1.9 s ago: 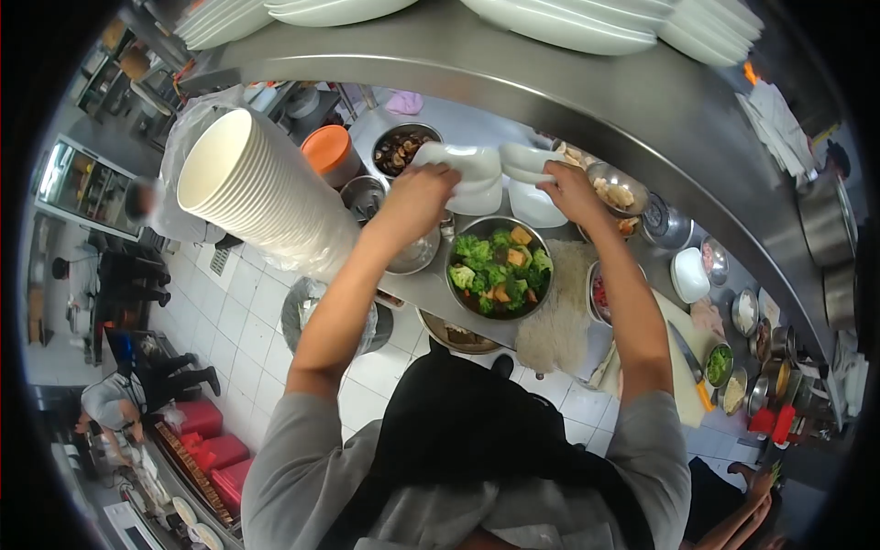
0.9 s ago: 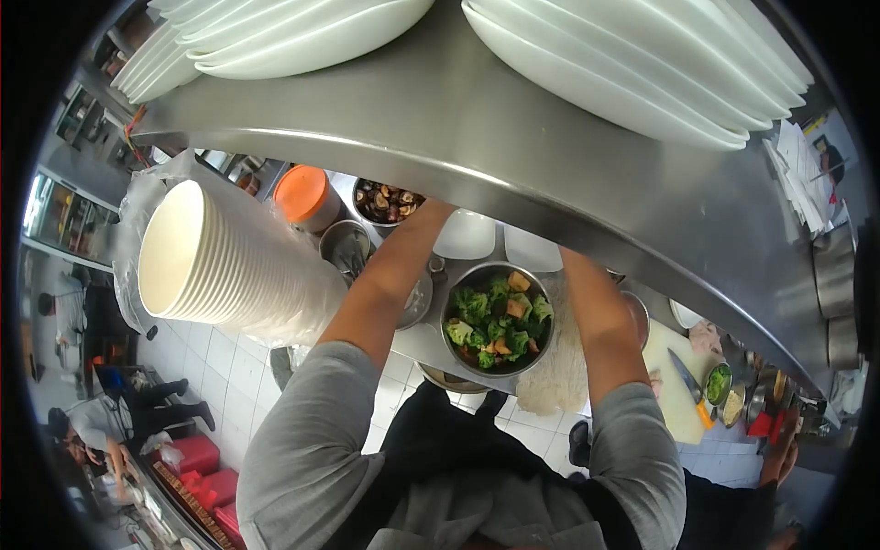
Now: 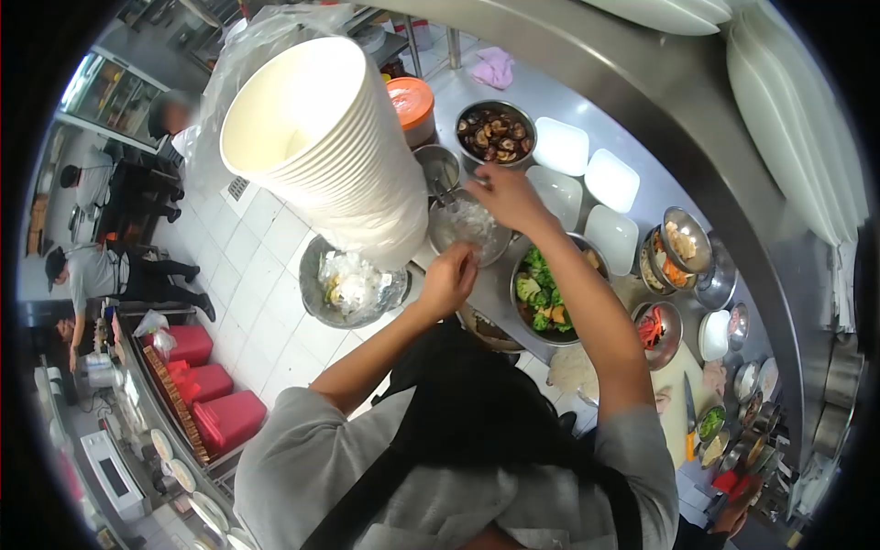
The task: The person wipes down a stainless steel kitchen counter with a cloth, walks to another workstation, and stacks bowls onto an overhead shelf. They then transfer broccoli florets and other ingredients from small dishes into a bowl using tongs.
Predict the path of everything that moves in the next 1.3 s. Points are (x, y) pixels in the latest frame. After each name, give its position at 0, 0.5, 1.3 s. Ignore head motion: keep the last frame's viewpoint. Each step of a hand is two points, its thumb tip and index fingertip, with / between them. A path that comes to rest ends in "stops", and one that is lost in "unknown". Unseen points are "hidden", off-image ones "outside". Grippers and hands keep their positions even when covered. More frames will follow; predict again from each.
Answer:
metal tongs with black grips: hidden (447, 177) (548, 335)
left hand: (473, 258)/(476, 246) (464, 281)/(466, 276) (542, 341)/(545, 343)
right hand: (476, 181)/(487, 172) (443, 175)/(464, 172) (556, 352)/(552, 335)

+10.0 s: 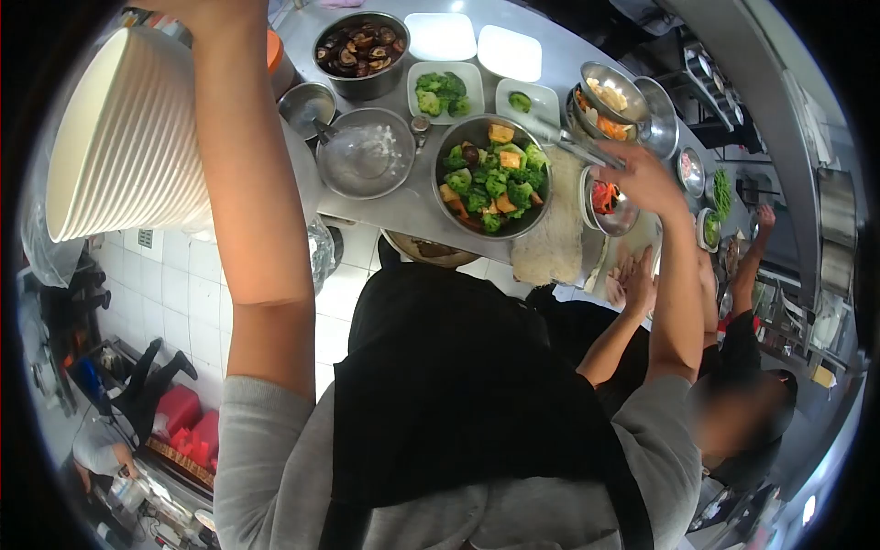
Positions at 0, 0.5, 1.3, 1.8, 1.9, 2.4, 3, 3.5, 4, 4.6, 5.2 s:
metal tongs with black grips: (576, 144) (575, 216) (545, 129) (572, 202) (573, 201) (563, 142) (585, 175) (576, 147) (561, 188) (586, 152) (567, 135)
broccoli floret: hidden (533, 196) (514, 111) (515, 112) (515, 112) (515, 112) (515, 112) (515, 112) (515, 112) hidden hidden
broccoli floret: hidden hidden hidden (536, 176) (533, 171) (532, 119) (531, 121) (531, 121) (531, 121) hidden hidden
broccoli floret: hidden hidden hidden hidden hidden hidden (539, 149) (542, 112) (543, 112) hidden hidden
right hand: (599, 160)/(601, 138) (589, 240)/(590, 214) (557, 146)/(562, 130) (585, 223)/(590, 202) (588, 222)/(591, 200) (574, 163)/(577, 159) (605, 198)/(602, 174) (576, 162)/(583, 156) (580, 213)/(584, 190) (601, 174)/(600, 160) (574, 152)/(581, 141)

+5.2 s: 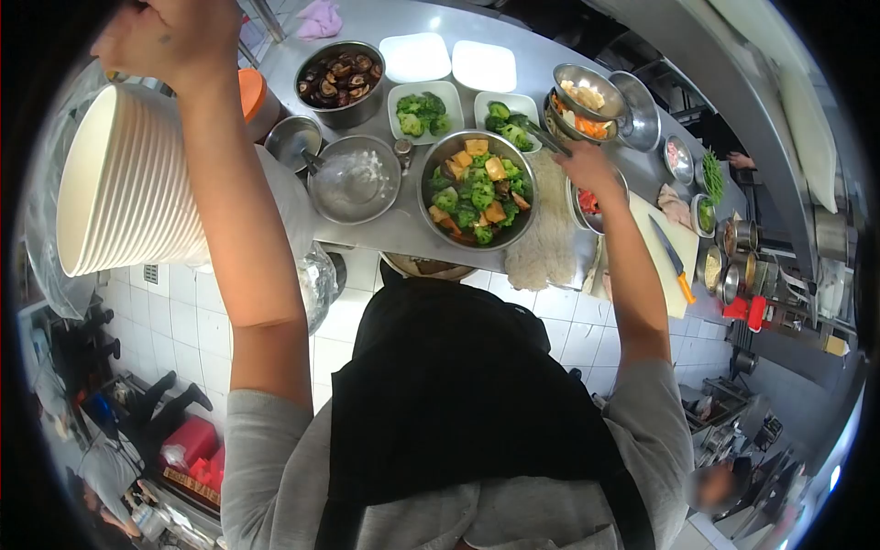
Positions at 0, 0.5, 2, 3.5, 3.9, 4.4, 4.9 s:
white square dish: (507, 121) (507, 121) (507, 121) (570, 93) (663, 175) (657, 187) (657, 184)
metal tongs with black grips: (547, 140) (566, 177) (540, 138) (621, 292) (674, 283) (670, 272) (669, 227)
right hand: (556, 156)/(562, 144) (581, 190)/(585, 174) (551, 153)/(560, 148) (624, 320)/(619, 305) (668, 309)/(667, 296) (666, 294)/(664, 284) (663, 244)/(667, 236)

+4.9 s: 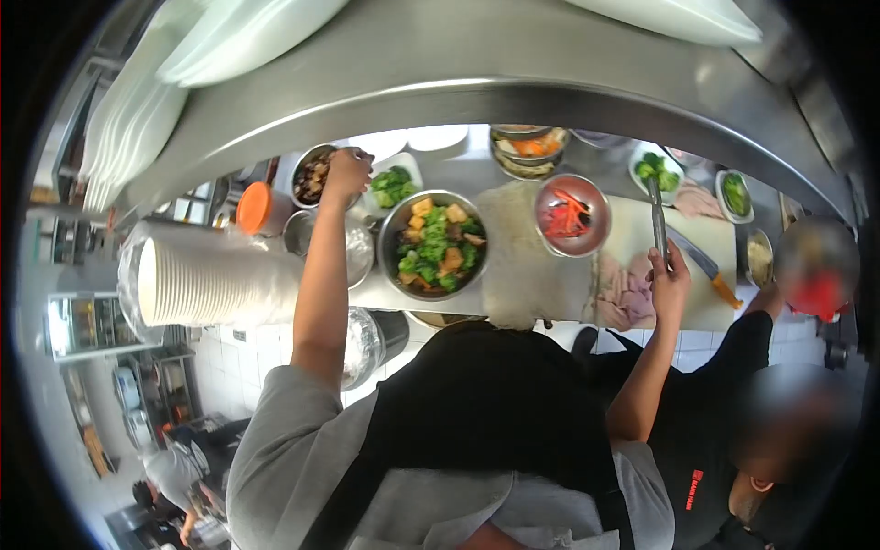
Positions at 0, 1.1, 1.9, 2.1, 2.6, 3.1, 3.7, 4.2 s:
white square dish: (393, 184) (389, 155) (682, 153) (697, 180) (701, 195) (696, 168) stops
metal tongs with black grips: (659, 224) (569, 274) (614, 333) (615, 338) (626, 348) (631, 342) (631, 332) (552, 275)
left hand: (374, 155)/(375, 160) (362, 155)/(364, 158) (658, 125)/(654, 129) (674, 159)/(669, 159) (685, 166)/(675, 168) (672, 153)/(667, 147) (686, 147)/(681, 131) (593, 474)/(632, 448)
right hand: (653, 248)/(662, 236) (576, 309)/(585, 288) (614, 364)/(620, 342) (616, 367)/(621, 348) (623, 373)/(627, 358) (628, 369)/(632, 354) (629, 359)/(633, 343) (565, 312)/(573, 281)

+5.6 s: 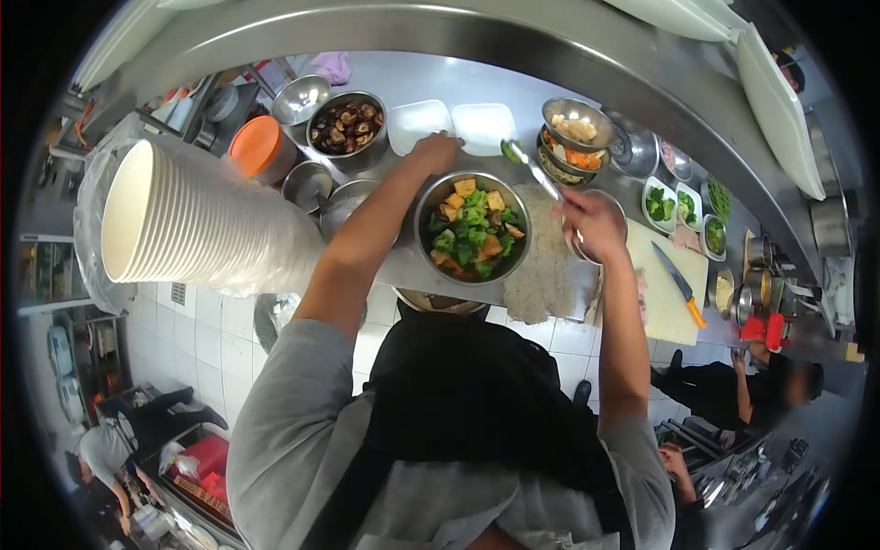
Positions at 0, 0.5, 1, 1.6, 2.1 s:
white square dish: (418, 126) (422, 138) (419, 141) (397, 160) (397, 160)
white square dish: (484, 128) (494, 145) (482, 144) stops
metal tongs with black grips: (540, 175) (506, 162) (522, 226) (527, 157) (513, 152)
broccoli floret: (510, 150) (475, 147) stops
broccoli floret: hidden hidden hidden (497, 135) (473, 136)
left hand: (450, 149)/(460, 138) (445, 159)/(464, 158) (460, 165)/(463, 154) (302, 128)/(303, 106) (169, 46)/(169, 24)
right hand: (557, 203)/(553, 192) (508, 161)/(509, 173) (547, 241)/(545, 216) (542, 178)/(546, 167) (527, 166)/(532, 158)

